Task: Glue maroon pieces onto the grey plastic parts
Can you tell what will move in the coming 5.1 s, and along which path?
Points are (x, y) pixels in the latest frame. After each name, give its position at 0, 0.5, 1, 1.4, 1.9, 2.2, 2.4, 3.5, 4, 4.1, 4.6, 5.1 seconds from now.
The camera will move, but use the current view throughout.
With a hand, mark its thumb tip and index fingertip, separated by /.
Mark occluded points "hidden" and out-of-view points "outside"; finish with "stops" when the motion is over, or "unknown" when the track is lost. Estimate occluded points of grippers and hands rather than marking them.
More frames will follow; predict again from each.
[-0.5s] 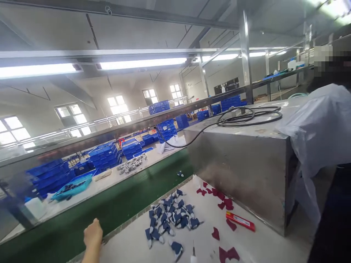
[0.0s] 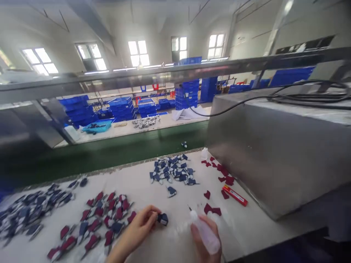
translucent glue bottle: hidden (194, 231) (192, 228) (196, 230) (189, 235) (187, 233) (187, 234) (192, 229) (194, 221) (187, 218) stops
grey plastic part: (163, 218) (169, 229) (170, 228) (169, 230) (169, 229) (168, 229) (168, 230) (169, 229) (167, 232) stops
grey plastic part: (184, 145) (184, 145) (184, 145) (184, 145) (184, 145) (184, 145) (184, 145) (184, 145) (184, 145) (184, 145) (134, 155) (162, 197)
left hand: (157, 212)/(159, 214) (165, 233)/(167, 226) (165, 233)/(168, 227) (165, 234)/(167, 227) (165, 234)/(168, 227) (164, 234)/(167, 227) (165, 233)/(167, 227) (164, 233)/(167, 227) (158, 219)/(156, 205) (149, 189)/(148, 182) (138, 158)/(135, 156) (155, 195)/(157, 188)

